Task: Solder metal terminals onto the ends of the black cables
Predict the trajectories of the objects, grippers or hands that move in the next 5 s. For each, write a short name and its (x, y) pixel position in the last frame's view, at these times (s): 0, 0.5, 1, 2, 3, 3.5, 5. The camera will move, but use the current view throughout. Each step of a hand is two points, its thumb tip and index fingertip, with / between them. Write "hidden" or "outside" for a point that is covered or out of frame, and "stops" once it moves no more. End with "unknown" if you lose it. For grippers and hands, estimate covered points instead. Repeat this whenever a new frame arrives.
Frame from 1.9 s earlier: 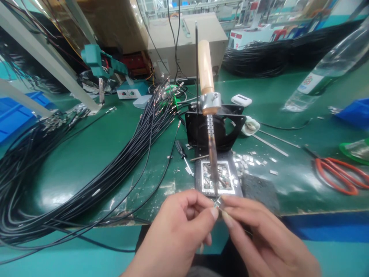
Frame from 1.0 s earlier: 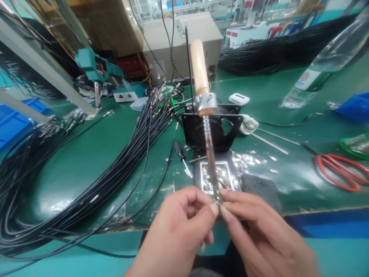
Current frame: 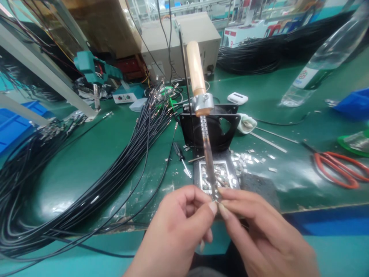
black cable with metal terminal: (216, 199) (217, 199) (215, 200) (220, 215) (217, 205) (216, 200) (217, 200)
left hand: (221, 203)/(217, 216) (219, 203)/(215, 216) (219, 204)/(216, 218) (231, 225)/(223, 231) (221, 213)/(217, 220) (220, 202)/(213, 216) (217, 206)/(214, 217)
right hand: (228, 213)/(223, 210) (230, 213)/(224, 212) (227, 213)/(222, 212) (222, 209)/(227, 222) (220, 203)/(225, 215) (216, 195)/(221, 205) (218, 192)/(222, 203)

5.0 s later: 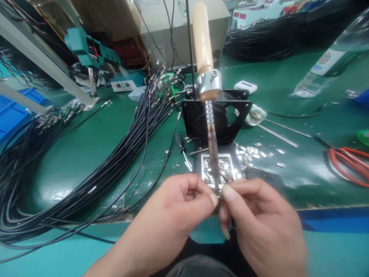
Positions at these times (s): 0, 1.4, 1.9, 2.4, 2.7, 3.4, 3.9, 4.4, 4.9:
black cable with metal terminal: (219, 195) (218, 195) (219, 196) (220, 208) (221, 214) (223, 220) (226, 217) (225, 215) (226, 214)
left hand: (220, 202)/(216, 213) (227, 200)/(216, 211) (228, 195)/(217, 213) (225, 216)/(218, 222) (224, 220)/(220, 229) (220, 219)/(224, 230) (212, 225)/(229, 228) (206, 232)/(229, 230) (205, 230)/(230, 229)
right hand: (221, 187)/(224, 198) (221, 188)/(224, 199) (221, 190)/(224, 201) (223, 200)/(227, 211) (225, 208)/(229, 220) (235, 205)/(230, 205) (228, 212)/(233, 226) (228, 211)/(233, 224) (228, 209)/(231, 222)

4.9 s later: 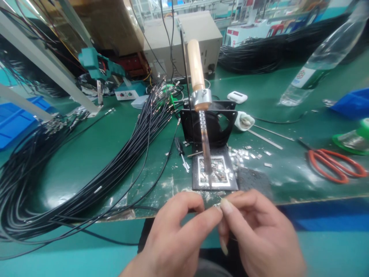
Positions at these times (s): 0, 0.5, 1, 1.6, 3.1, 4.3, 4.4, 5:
black cable with metal terminal: (218, 205) (213, 206) (215, 203) (213, 193) (212, 190) stops
left hand: (200, 219)/(220, 216) (209, 214)/(210, 203) (213, 209)/(213, 216) (214, 198)/(208, 206) (208, 195)/(202, 204) stops
right hand: (219, 201)/(224, 215) (220, 199)/(225, 212) (220, 203)/(224, 211) (215, 192)/(221, 204) (213, 186)/(220, 199) stops

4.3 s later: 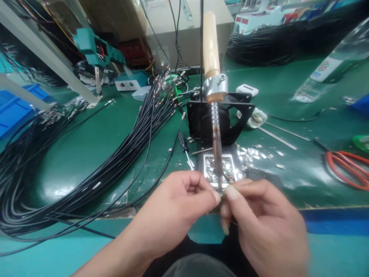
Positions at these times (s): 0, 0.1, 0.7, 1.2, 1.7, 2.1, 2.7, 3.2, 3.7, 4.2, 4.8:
black cable with metal terminal: (222, 194) (222, 194) (222, 193) (221, 195) (221, 194) (221, 194) (222, 193) (221, 194) (221, 193) (222, 199) (219, 210)
left hand: (217, 198)/(211, 207) (217, 198)/(212, 208) (219, 197)/(212, 206) (218, 199)/(211, 207) (220, 200)/(215, 209) (218, 201)/(215, 209) (220, 201)/(215, 209) (226, 205)/(213, 206) (229, 207)/(214, 204) (231, 213)/(218, 210) (217, 208)/(217, 211)
right hand: (226, 188)/(233, 203) (225, 188)/(231, 202) (225, 188)/(232, 201) (223, 189)/(230, 202) (224, 190)/(230, 201) (224, 190)/(230, 200) (224, 188)/(230, 198) (225, 187)/(230, 198) (224, 187)/(228, 197) (227, 195)/(233, 207) (225, 211)/(232, 226)

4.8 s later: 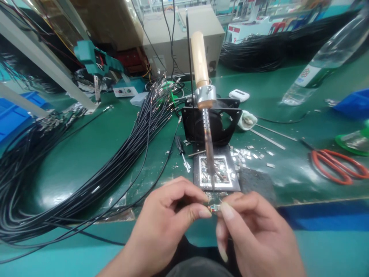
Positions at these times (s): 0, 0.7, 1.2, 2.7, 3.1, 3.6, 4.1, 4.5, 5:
black cable with metal terminal: (213, 208) (216, 211) (217, 211) (214, 195) stops
left hand: (211, 206)/(210, 208) (201, 212)/(216, 216) (198, 227)/(208, 211) (207, 193)/(212, 195) stops
right hand: (218, 208)/(227, 223) (218, 208)/(228, 218) (217, 211)/(228, 217) (214, 198)/(216, 214) (211, 199)/(214, 213) (213, 199)/(212, 213) (213, 197)/(215, 212) (212, 201)/(214, 215) (219, 188)/(213, 198)

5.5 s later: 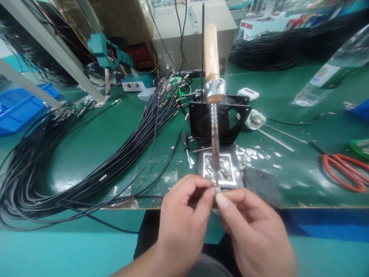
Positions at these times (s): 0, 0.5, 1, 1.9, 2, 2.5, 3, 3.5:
black cable with metal terminal: (218, 190) (219, 194) (223, 199) (221, 207) (221, 208) (217, 204) (221, 225) (217, 228)
dark gray square pad: (261, 187) (261, 187) (261, 187) (261, 187) (261, 187) (265, 186) (267, 199) (227, 205)
left hand: (212, 189)/(216, 191) (212, 193)/(217, 198) (216, 200)/(219, 205) (223, 208)/(223, 218) (224, 210)/(222, 221) (216, 201)/(213, 217) (217, 227)/(212, 245) (209, 230)/(212, 253)
right hand: (216, 195)/(216, 210) (220, 199)/(221, 213) (227, 198)/(227, 208) (222, 203)/(224, 217) (221, 204)/(222, 217) (265, 191)/(272, 180) (267, 198)/(274, 192) (231, 200)/(237, 197)

